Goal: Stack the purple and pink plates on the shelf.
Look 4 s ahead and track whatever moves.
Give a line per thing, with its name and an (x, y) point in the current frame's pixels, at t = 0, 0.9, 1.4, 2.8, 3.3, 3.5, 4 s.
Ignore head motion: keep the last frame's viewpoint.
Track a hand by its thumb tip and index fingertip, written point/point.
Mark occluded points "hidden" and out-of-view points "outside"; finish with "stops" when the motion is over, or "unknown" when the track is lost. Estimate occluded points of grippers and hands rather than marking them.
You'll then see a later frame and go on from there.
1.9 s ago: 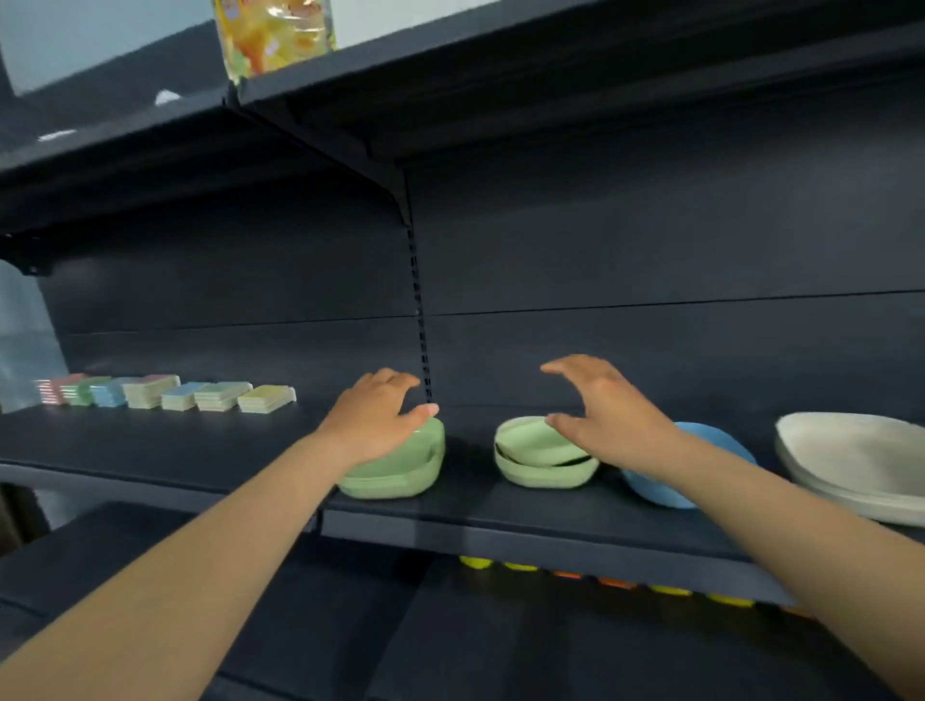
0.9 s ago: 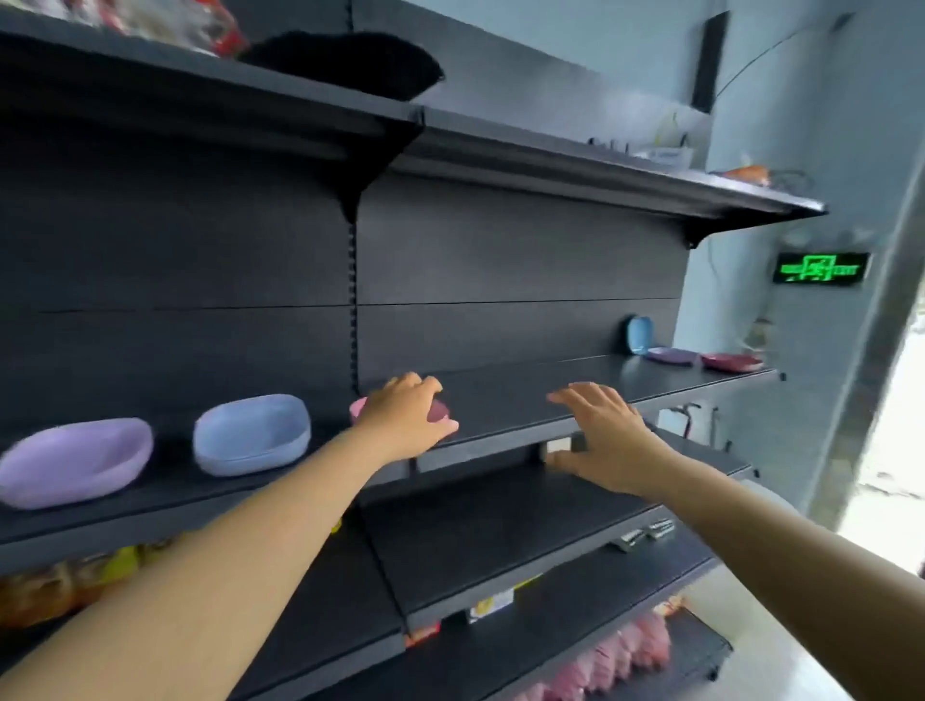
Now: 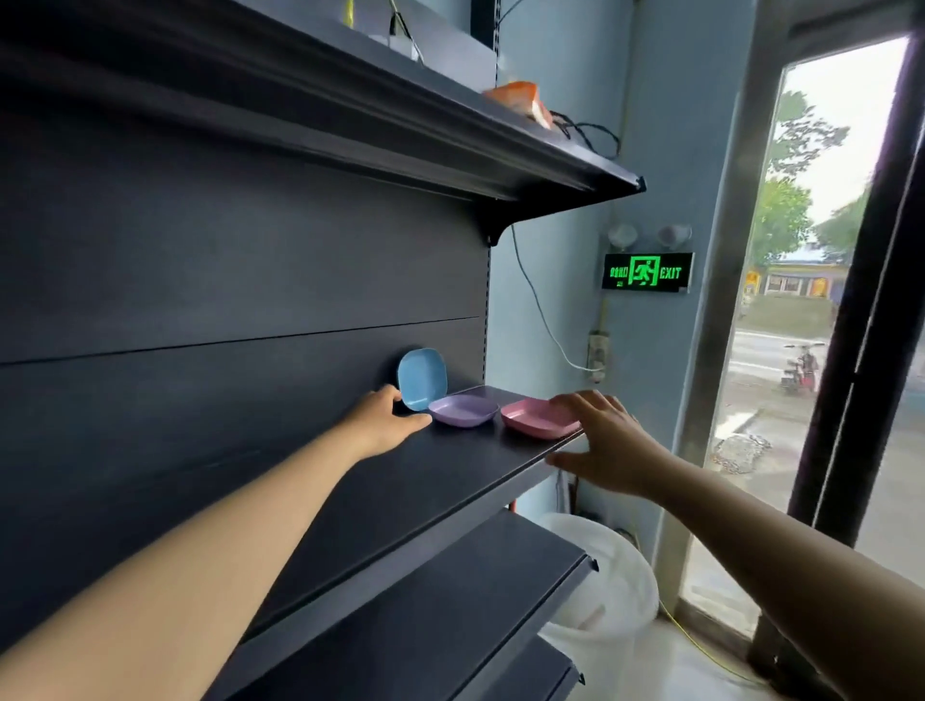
purple plate: (462, 411) (459, 416) (331, 419) hidden hidden hidden hidden
pink plate: (541, 418) (535, 437) (455, 435) hidden hidden hidden hidden
left hand: (430, 415)/(401, 397) (461, 414)/(424, 409) (326, 430)/(293, 436) unknown
right hand: (542, 456)/(546, 398) (534, 424)/(537, 414) (466, 414)/(463, 420) unknown

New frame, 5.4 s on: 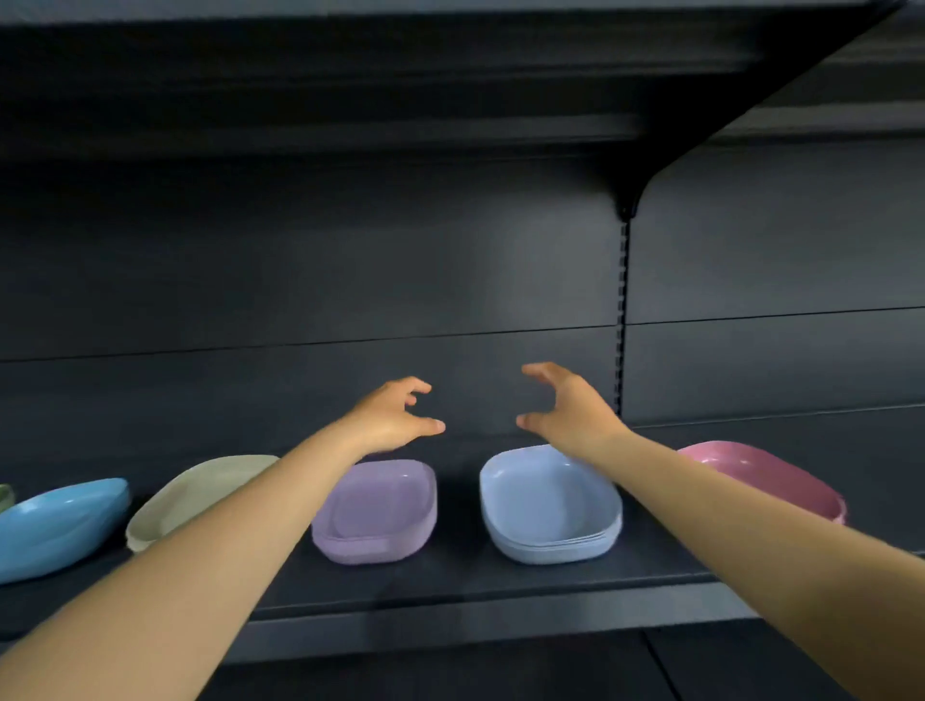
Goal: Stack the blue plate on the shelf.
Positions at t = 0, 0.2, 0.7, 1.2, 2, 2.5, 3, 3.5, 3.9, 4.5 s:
bright blue plate: outside outside outside outside outside outside outside outside (566, 523) outside
left hand: (445, 421)/(433, 385) (587, 407)/(564, 363) outside outside outside outside outside outside (529, 540)/(498, 531) outside
right hand: (517, 415)/(521, 363) (677, 408)/(667, 342) outside outside outside outside outside outside (572, 489)/(584, 481) (29, 498)/(72, 490)

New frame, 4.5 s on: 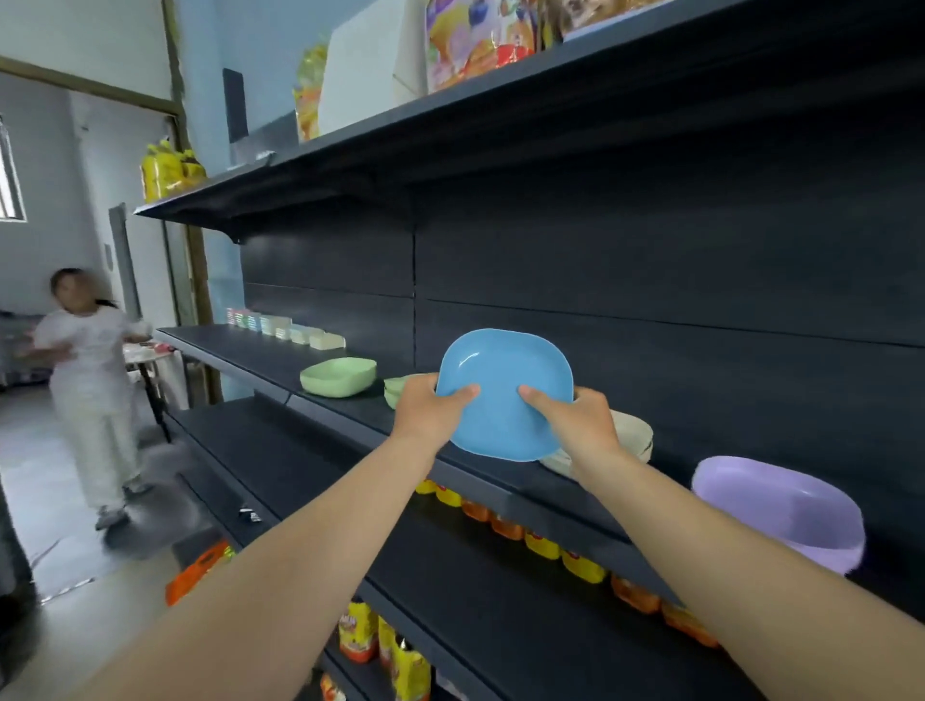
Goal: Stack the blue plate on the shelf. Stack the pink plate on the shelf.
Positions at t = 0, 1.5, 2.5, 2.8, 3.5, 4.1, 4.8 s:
bright blue plate: (504, 393) (493, 415) (483, 403) stops
left hand: (473, 382)/(470, 385) (468, 412)/(467, 385) (571, 391)/(578, 344) (839, 456)/(828, 382) outside outside unknown
right hand: (521, 384)/(536, 388) (498, 427)/(514, 391) (626, 408)/(634, 365) outside outside outside unknown

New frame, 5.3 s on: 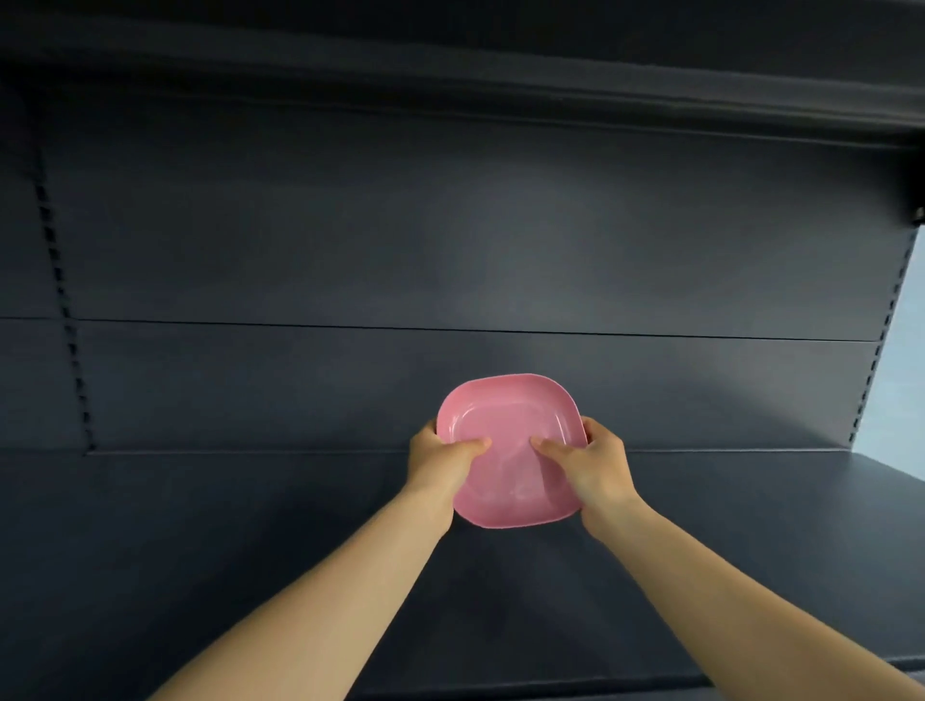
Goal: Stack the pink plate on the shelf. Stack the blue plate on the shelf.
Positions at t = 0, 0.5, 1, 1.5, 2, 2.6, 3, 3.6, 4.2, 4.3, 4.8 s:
stack of pink plates: (512, 449) (666, 454) (660, 463) (654, 463) (667, 453) stops
left hand: (488, 435)/(466, 419) (643, 451)/(610, 438) (633, 462)/(612, 439) (629, 459)/(607, 442) (636, 428)/(607, 431) (321, 455)/(320, 398) outside outside outside outside outside
right hand: (531, 435)/(548, 422) (678, 459)/(680, 446) (675, 476)/(661, 450) (673, 472)/(662, 440) (676, 432)/(681, 420) (414, 451)/(415, 388) outside outside outside outside outside

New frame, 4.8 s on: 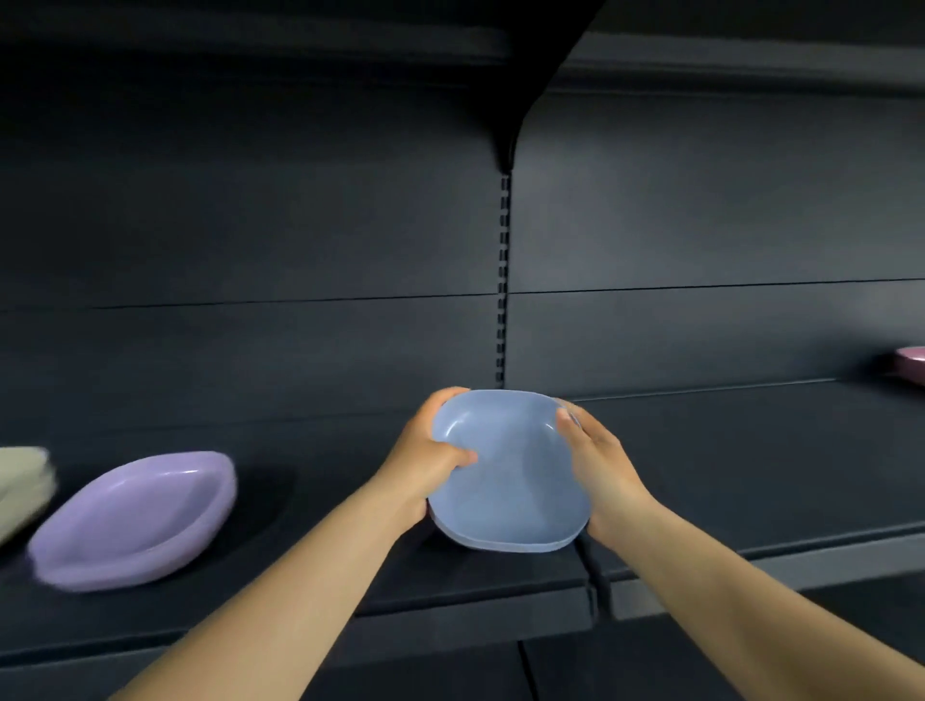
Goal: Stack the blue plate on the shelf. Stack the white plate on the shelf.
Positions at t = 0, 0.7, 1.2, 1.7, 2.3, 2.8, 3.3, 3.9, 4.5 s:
stack of pale blue plates: (509, 470) (923, 379) (884, 385) (879, 383) (894, 379) stops
stack of off-white plates: (23, 489) (23, 489) (23, 489) (23, 489) (23, 489) (23, 489) (23, 489) (23, 489) outside
left hand: (469, 456)/(478, 394) (881, 376)/(840, 364) (852, 383)/(815, 353) (840, 386)/(818, 356) (865, 345)/(827, 346) (758, 402)/(721, 369) (334, 532)/(319, 474) outside outside
right hand: (555, 412)/(531, 405) outside (902, 393)/(877, 360) (897, 393)/(868, 356) (902, 368)/(878, 334) (831, 405)/(790, 341) (521, 514)/(484, 425) (86, 474)/(87, 403) outside/(11, 478)

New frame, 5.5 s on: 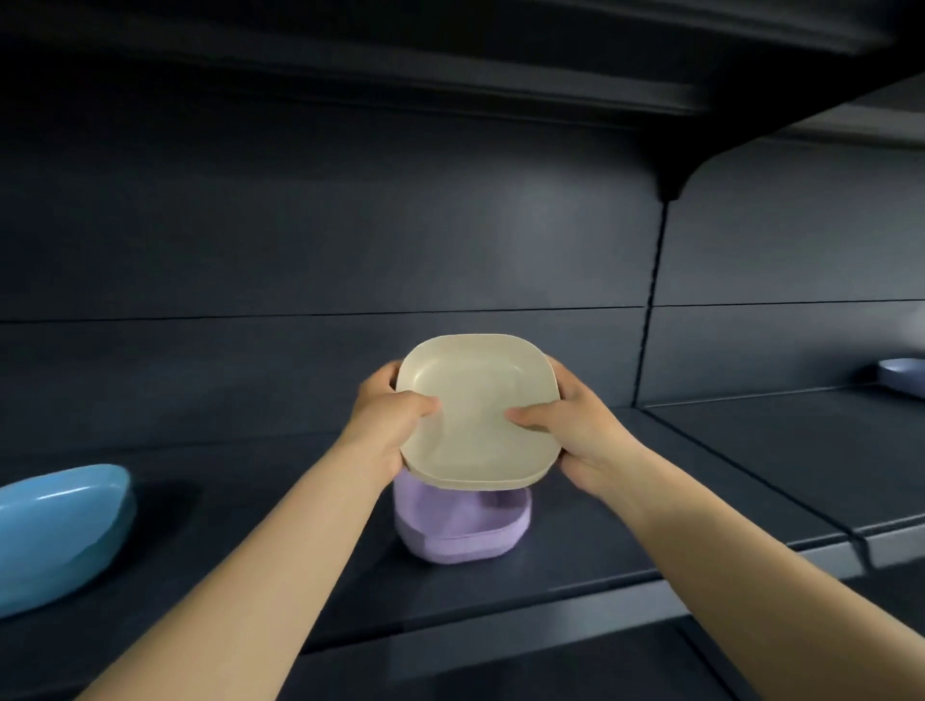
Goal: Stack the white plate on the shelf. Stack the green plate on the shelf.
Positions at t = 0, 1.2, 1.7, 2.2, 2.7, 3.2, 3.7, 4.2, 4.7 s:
stack of off-white plates: (478, 411) (911, 386) (886, 377) (902, 376) outside outside hidden hidden hidden
left hand: (435, 403)/(432, 366) (850, 392)/(829, 379) (825, 390)/(817, 378) (826, 395)/(815, 377) (835, 373)/(816, 373) (789, 368)/(753, 346) (680, 495)/(610, 441) outside outside
right hand: (510, 415)/(505, 360) (907, 394)/(892, 377) (870, 393)/(851, 379) (868, 393)/(849, 382) (865, 369)/(854, 355) (865, 365)/(838, 333) (763, 463)/(708, 388) (89, 523)/(77, 402) outside

